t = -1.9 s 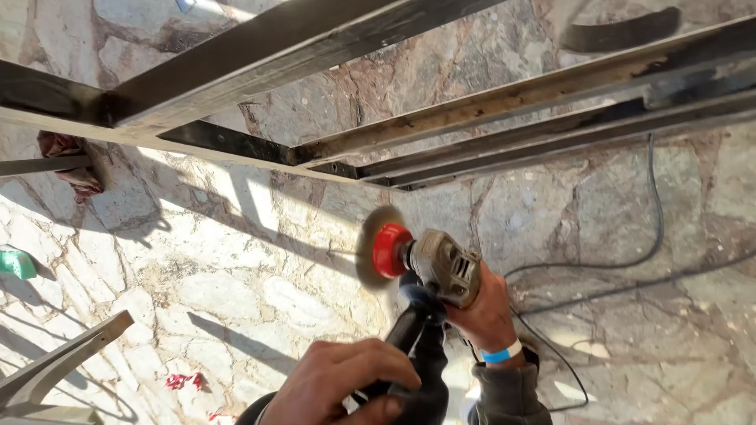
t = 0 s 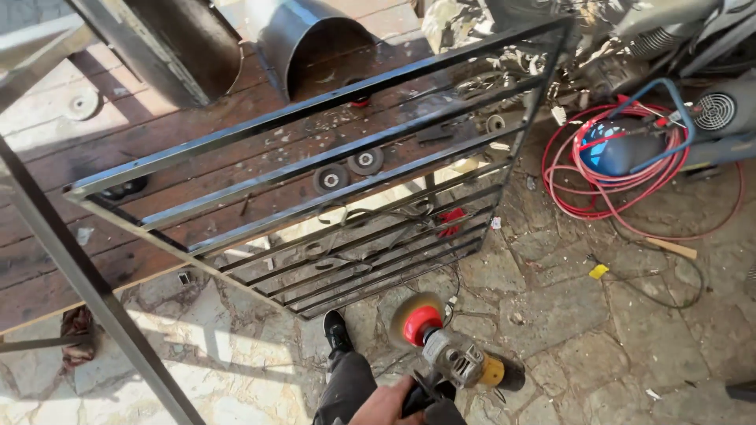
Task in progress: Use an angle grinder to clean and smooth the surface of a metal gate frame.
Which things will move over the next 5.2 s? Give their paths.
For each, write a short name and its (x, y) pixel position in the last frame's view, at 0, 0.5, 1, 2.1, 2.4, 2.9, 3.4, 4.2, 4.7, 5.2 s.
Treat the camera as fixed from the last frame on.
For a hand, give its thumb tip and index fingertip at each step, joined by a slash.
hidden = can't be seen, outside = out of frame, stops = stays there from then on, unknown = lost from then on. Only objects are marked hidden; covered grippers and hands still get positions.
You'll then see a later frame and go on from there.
angle grinder with red wire cup brush: (452, 353) (447, 358) (442, 371) (301, 344) (309, 346) (319, 346) (314, 343) (305, 346) (274, 348) (277, 332)
left hand: (417, 412)/(409, 386) (402, 413)/(397, 387) outside/(399, 424) (263, 416)/(261, 389) (271, 410)/(267, 387) (270, 404)/(268, 375) (265, 399)/(268, 373) (249, 408)/(252, 379) (187, 423)/(222, 376) (201, 415)/(222, 372)

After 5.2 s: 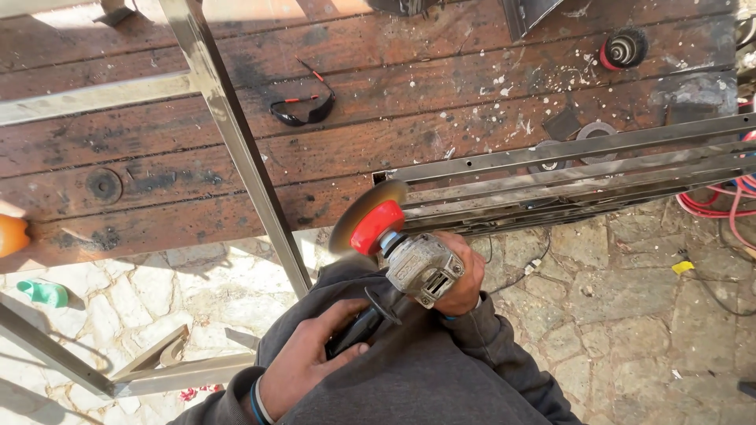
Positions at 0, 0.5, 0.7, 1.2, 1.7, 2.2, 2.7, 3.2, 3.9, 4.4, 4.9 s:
angle grinder with red wire cup brush: (422, 268) (415, 277) (428, 272) (443, 277) (444, 281) (479, 277) (443, 283) (487, 279) (476, 280) (470, 275) (497, 268)
left hand: (370, 350)/(370, 305) (367, 353)/(372, 308) (377, 346)/(384, 303) (390, 338)/(395, 304) (387, 337)/(395, 308) (419, 329)/(426, 301) (388, 342)/(395, 310) (420, 334)/(430, 296) (418, 339)/(424, 303) (425, 338)/(426, 300) (454, 327)/(450, 295)
right hand: (400, 282)/(440, 240) (398, 295)/(433, 250) (409, 293)/(446, 250) (423, 295)/(464, 255) (426, 296)/(470, 260) (451, 294)/(496, 263) (423, 294)/(465, 262) (454, 291)/(507, 261) (442, 294)/(490, 260) (440, 292)/(481, 257) (463, 286)/(503, 253)

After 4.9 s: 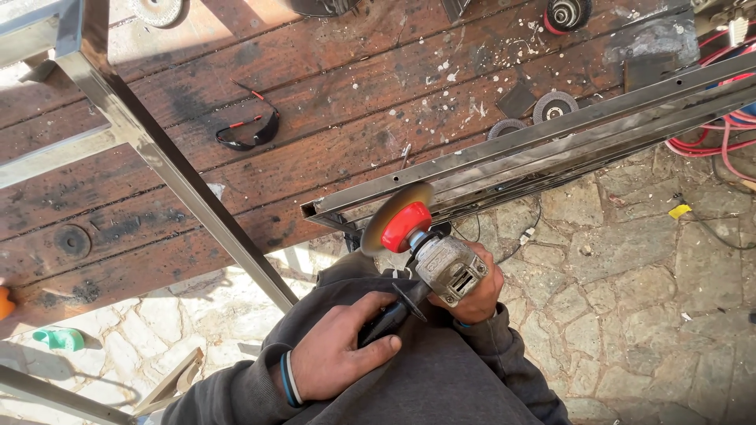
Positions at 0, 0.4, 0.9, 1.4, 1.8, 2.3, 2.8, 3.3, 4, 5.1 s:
angle grinder with red wire cup brush: (448, 266) (460, 268) (434, 276) (426, 280) (448, 275) (486, 267) (522, 258) (541, 249) (553, 244) (445, 281)
left hand: (397, 342)/(398, 304) (409, 337)/(411, 304) (383, 343)/(388, 313) (370, 346)/(378, 315) (393, 339)/(398, 309) (438, 326)/(439, 299) (480, 313)/(474, 288) (504, 301)/(497, 279) (515, 297)/(507, 273) (384, 347)/(390, 313)
right hand: (424, 285)/(458, 245) (434, 287)/(471, 246) (414, 289)/(451, 253) (404, 297)/(443, 257) (422, 295)/(461, 253) (456, 287)/(487, 249) (485, 276)/(528, 237) (503, 269)/(545, 232) (511, 266)/(556, 226) (420, 293)/(472, 257)

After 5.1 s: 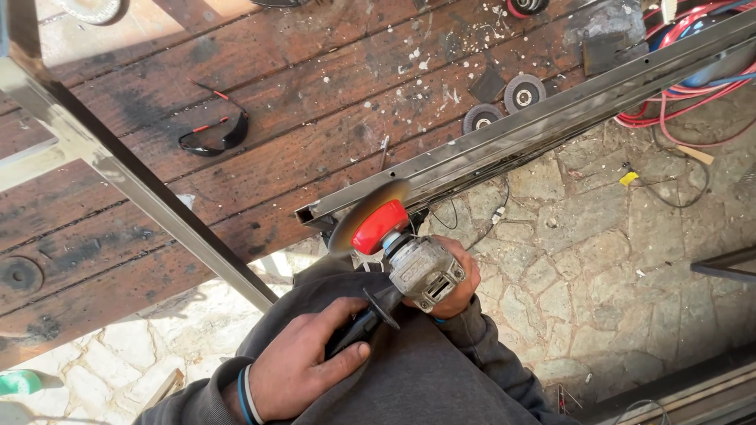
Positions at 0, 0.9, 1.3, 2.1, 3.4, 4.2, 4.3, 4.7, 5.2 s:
angle grinder with red wire cup brush: (423, 270) (387, 270) (379, 265) (398, 253) (394, 250) (432, 235) (435, 234) (439, 232) (430, 240)
left hand: (368, 349)/(371, 311) (333, 350)/(336, 312) (327, 350)/(328, 311) (348, 330)/(347, 298) (346, 330)/(342, 295) (389, 310)/(383, 282) (394, 308)/(386, 278) (400, 302)/(392, 273) (396, 307)/(389, 281)
right hand: (399, 285)/(448, 243) (364, 288)/(402, 237) (361, 278)/(392, 232) (377, 276)/(410, 229) (373, 275)/(406, 225) (402, 259)/(436, 210) (406, 259)/(438, 209) (411, 256)/(444, 209) (403, 260)/(433, 219)

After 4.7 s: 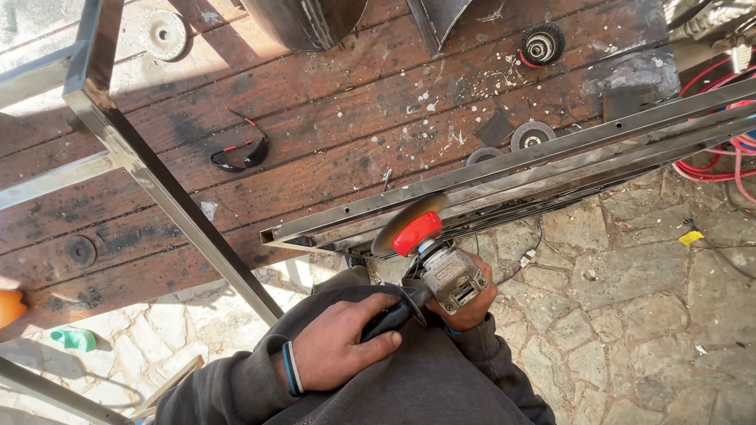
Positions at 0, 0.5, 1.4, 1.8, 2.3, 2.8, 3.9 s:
angle grinder with red wire cup brush: (450, 276) (441, 282) (479, 287) (439, 297) (469, 283) (474, 287) (479, 285)
left hand: (398, 338)/(397, 309) (393, 341)/(394, 315) (418, 351)/(420, 307) (384, 365)/(391, 322) (392, 352)/(402, 299) (414, 369)/(429, 324) (400, 348)/(430, 314)
right hand: (424, 294)/(462, 253) (415, 296)/(449, 261) (440, 300)/(490, 264) (416, 320)/(454, 280) (433, 301)/(478, 262) (457, 308)/(471, 266) (484, 287)/(496, 268)

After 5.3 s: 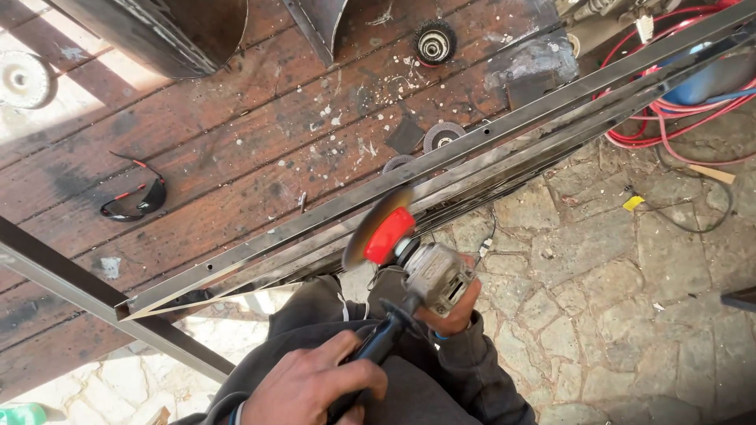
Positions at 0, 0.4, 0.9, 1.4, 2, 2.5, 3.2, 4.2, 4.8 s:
angle grinder with red wire cup brush: (435, 275) (425, 282) (433, 276) (453, 265) (454, 261) (448, 258) (475, 244) (469, 249) (495, 235)
left hand: (358, 415)/(369, 397) (342, 410)/(361, 400) (355, 407)/(371, 391) (373, 406)/(384, 384) (383, 401)/(392, 375) (381, 399)/(389, 375) (412, 388)/(418, 357) (411, 387)/(424, 365) (430, 370)/(446, 344)
right hand: (412, 311)/(430, 254) (406, 309)/(428, 258) (409, 306)/(444, 264) (430, 291)/(446, 255) (429, 286)/(444, 253) (438, 276)/(453, 240) (454, 263)/(466, 239) (454, 282)/(476, 229) (476, 251)/(496, 218)

